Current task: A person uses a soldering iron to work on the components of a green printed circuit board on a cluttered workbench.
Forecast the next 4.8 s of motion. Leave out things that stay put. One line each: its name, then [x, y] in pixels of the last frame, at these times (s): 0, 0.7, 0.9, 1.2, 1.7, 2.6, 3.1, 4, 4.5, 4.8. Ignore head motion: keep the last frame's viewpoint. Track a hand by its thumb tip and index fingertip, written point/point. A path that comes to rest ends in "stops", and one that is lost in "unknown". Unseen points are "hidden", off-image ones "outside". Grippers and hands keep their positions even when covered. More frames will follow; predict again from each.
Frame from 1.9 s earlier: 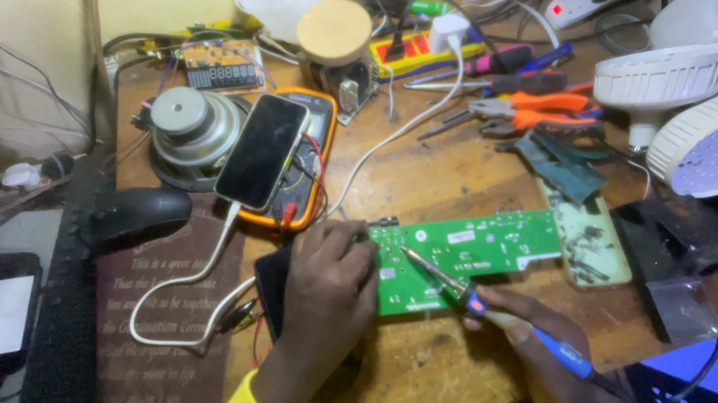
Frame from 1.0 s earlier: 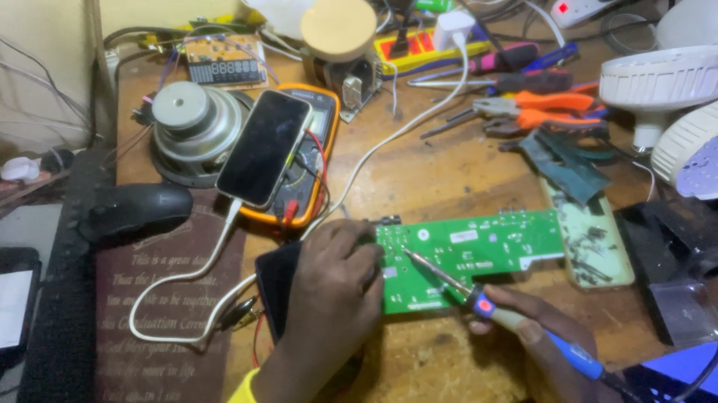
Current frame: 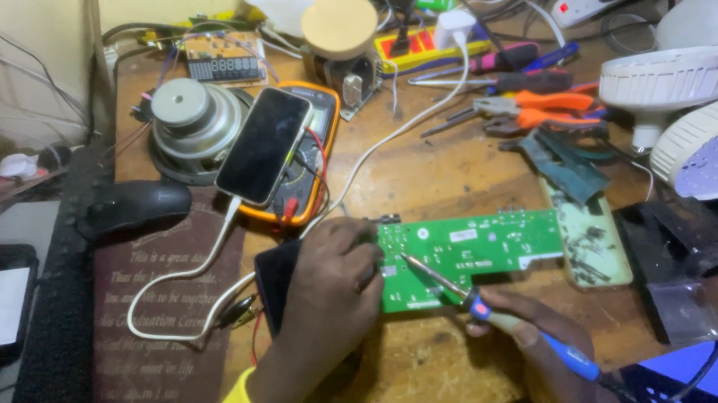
blue and grey soldering iron: [500, 320] [496, 325] [497, 324] [497, 324] [497, 323] [491, 306] [480, 308] [477, 306] [478, 304] [482, 302]
left hand: [377, 268]/[378, 263] [375, 267]/[377, 262] [372, 266]/[376, 262] [372, 267]/[376, 261] [373, 267]/[377, 259] [357, 258]/[361, 249] [355, 259]/[358, 254] [360, 252]/[363, 249] [359, 257]/[360, 252] [359, 250]/[363, 247]
right hand: [512, 327]/[489, 295] [512, 337]/[478, 309] [511, 333]/[481, 305] [513, 334]/[483, 305] [513, 333]/[484, 303] [508, 322]/[480, 279] [492, 327]/[469, 283] [489, 322]/[463, 279] [492, 318]/[465, 278] [498, 316]/[469, 274]

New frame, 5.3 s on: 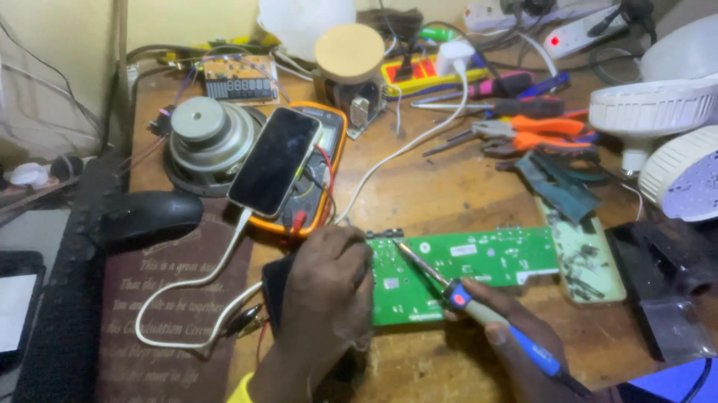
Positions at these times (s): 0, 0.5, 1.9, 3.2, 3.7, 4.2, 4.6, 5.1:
right hand: [493, 329]/[470, 285] [489, 332]/[462, 288] [486, 340]/[465, 291] [484, 337]/[470, 300] [489, 337]/[470, 296] [496, 325]/[470, 288] stops

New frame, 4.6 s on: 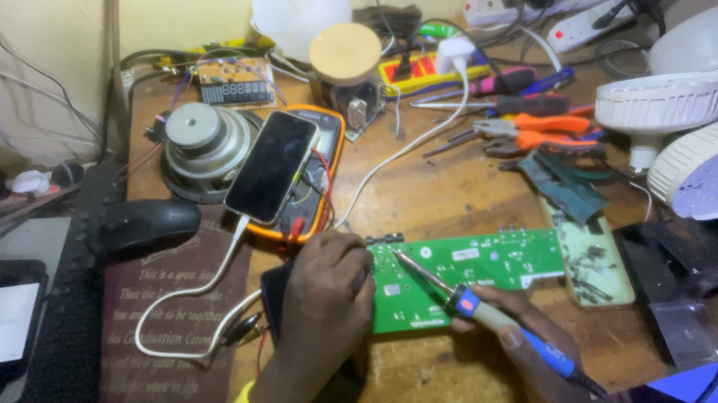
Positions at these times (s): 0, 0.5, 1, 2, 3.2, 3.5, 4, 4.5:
right hand: [506, 331]/[475, 289] [505, 330]/[477, 287] [499, 332]/[473, 288] [497, 338]/[473, 291] [495, 335]/[469, 289] [493, 339]/[469, 289] [493, 340]/[469, 294] [516, 328]/[490, 284]

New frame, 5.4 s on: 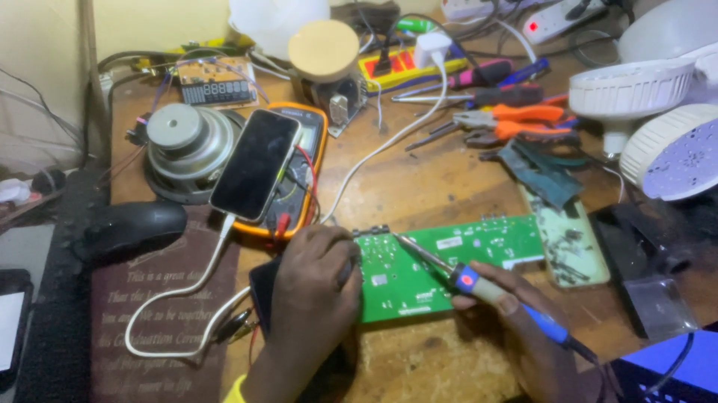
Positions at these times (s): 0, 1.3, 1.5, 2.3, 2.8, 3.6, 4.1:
blue and grey soldering iron: [484, 289] [494, 286] [502, 281] [515, 293] [515, 292] [507, 307] [497, 309]
green printed circuit board: [433, 265] [433, 265] [433, 265] [433, 265] [433, 265] [446, 258] [444, 256]
left hand: [353, 262]/[358, 256] [370, 229]/[372, 228] [394, 199]/[390, 190] [357, 357]/[370, 366] [371, 351]/[381, 352] [379, 264]/[384, 243] [378, 263]/[383, 242]
right hand: [502, 298]/[477, 266] [513, 303]/[486, 263] [527, 296]/[496, 257] [549, 299]/[514, 273] [540, 297]/[504, 269] [523, 319]/[508, 292] [510, 323]/[497, 298]

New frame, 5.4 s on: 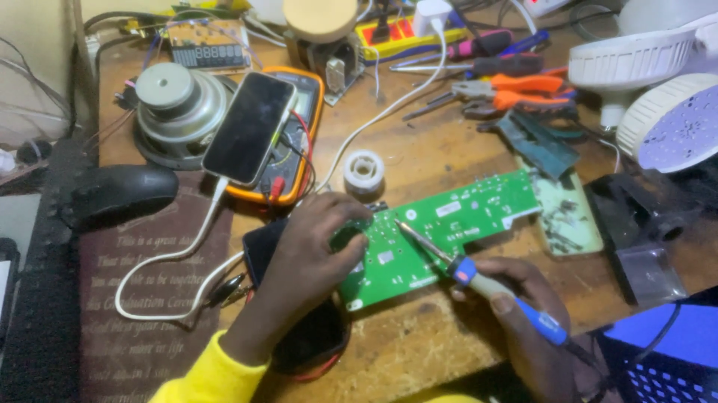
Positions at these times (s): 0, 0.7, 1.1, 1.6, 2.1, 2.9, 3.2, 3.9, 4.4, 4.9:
blue and grey soldering iron: [481, 283] [481, 285] [508, 277] [576, 271] [579, 268] [596, 268] [588, 266] stops
left hand: [364, 237]/[370, 222] [365, 236]/[371, 221] [367, 239]/[371, 220] [368, 243]/[372, 219] [433, 312]/[429, 235] [402, 296]/[422, 240] [403, 300]/[425, 239] [405, 297]/[425, 240] [412, 292]/[427, 237] [405, 292]/[427, 241]
right hand: [494, 298]/[480, 270] [496, 302]/[481, 271] [530, 288]/[515, 261] [603, 281]/[586, 261] [607, 275]/[581, 250] [619, 278]/[590, 255] [609, 274]/[583, 252] [607, 272]/[574, 249] [606, 272]/[577, 249] [613, 273]/[587, 248]

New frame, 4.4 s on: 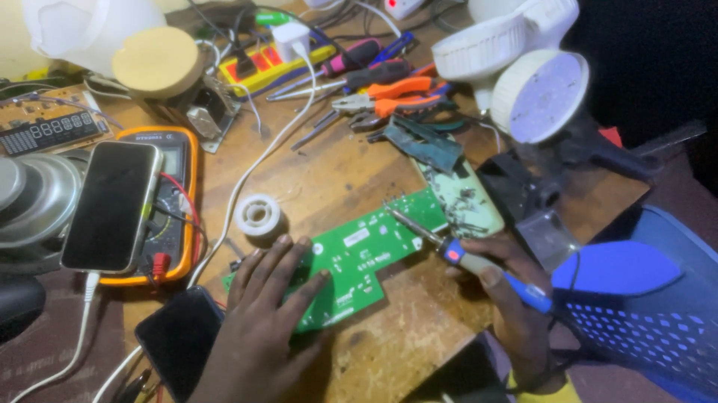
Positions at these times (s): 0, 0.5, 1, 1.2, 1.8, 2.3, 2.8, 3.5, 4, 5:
blue and grey soldering iron: [471, 262] [475, 259] [473, 264] [474, 262] [477, 264] [475, 264] [485, 258] [482, 261] [482, 256] [489, 263]
right hand: [488, 268]/[466, 247] [495, 266]/[474, 243] [491, 271]/[470, 251] [491, 270]/[471, 250] [494, 270]/[473, 250] [494, 270]/[473, 249] [502, 267]/[484, 242] [499, 266]/[481, 245] [498, 263]/[476, 242] [509, 267]/[483, 249]

